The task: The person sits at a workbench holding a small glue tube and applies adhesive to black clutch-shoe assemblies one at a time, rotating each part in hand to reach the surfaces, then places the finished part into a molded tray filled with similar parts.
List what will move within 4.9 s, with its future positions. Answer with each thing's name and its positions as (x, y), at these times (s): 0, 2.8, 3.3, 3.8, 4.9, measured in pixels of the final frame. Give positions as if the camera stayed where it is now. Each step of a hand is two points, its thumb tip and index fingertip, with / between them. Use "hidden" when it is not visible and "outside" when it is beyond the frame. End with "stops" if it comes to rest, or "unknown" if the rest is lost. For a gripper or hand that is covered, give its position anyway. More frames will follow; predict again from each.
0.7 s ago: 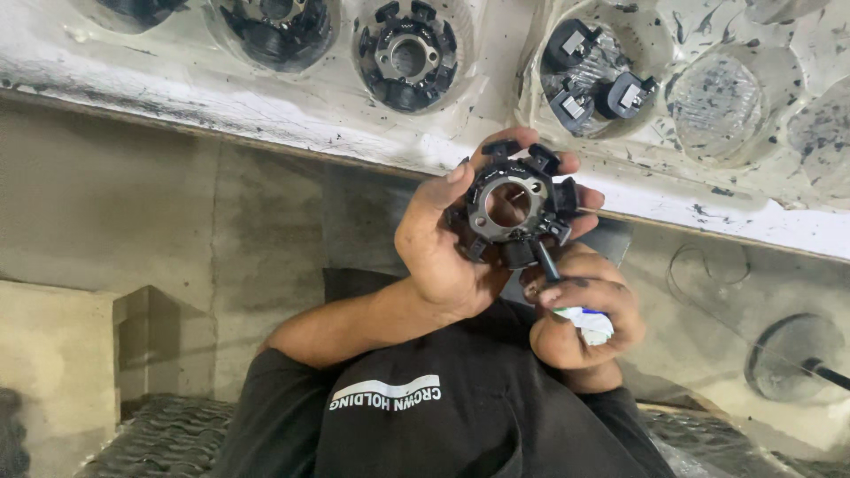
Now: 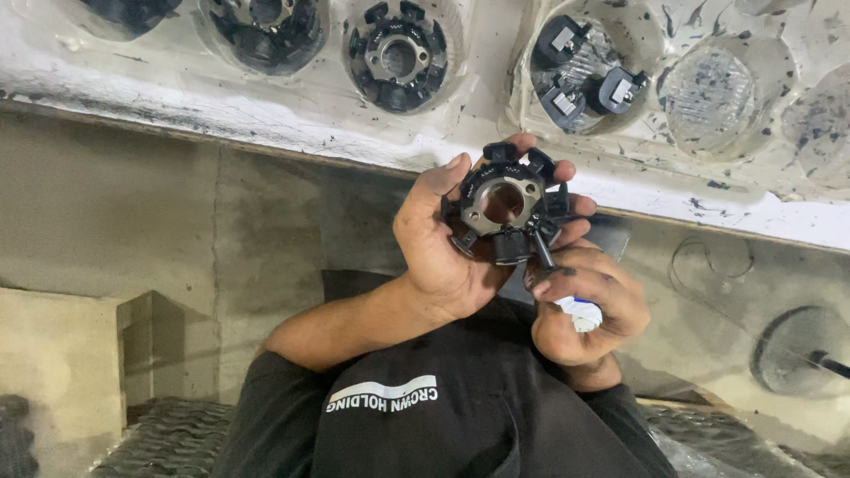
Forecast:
white glue tube with black nozzle: (571, 303) (592, 238) (561, 267) (568, 325) (577, 315)
black round clutch assembly: hidden hidden (420, 79) (497, 203) (530, 223)
right hand: (554, 281)/(546, 282) (579, 231)/(589, 216) (542, 267)/(543, 246) (542, 329)/(565, 299) (556, 318)/(570, 300)

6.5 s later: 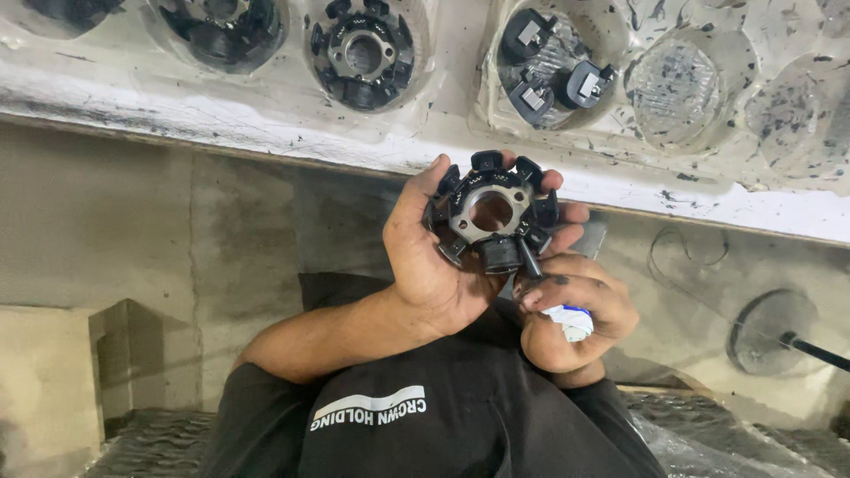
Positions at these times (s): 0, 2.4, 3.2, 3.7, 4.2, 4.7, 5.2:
white glue tube with black nozzle: (563, 313) (474, 278) (553, 271) (534, 320) (538, 311) (535, 328) (541, 335)
black round clutch assembly: hidden hidden (428, 185) (454, 219) (461, 247) (464, 242) (466, 234)
right hand: (542, 290)/(538, 295) (457, 268)/(457, 252) (543, 277)/(535, 253) (523, 315)/(504, 304) (519, 307)/(507, 305) (520, 335)/(503, 323) (522, 335)/(510, 327)

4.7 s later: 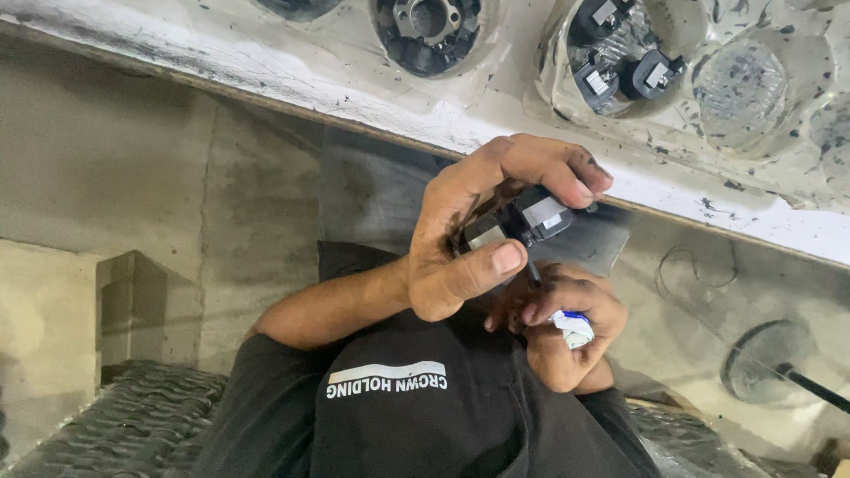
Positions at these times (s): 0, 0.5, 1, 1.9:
white glue tube with black nozzle: (566, 321) (570, 329) (592, 321) (579, 308)
left hand: (514, 252)/(561, 199) (476, 203)/(532, 172) (465, 171)/(528, 161) (476, 163)/(541, 162)
right hand: (551, 326)/(532, 313) (552, 327)/(539, 317) (571, 321)/(564, 308) (558, 302)/(547, 302)

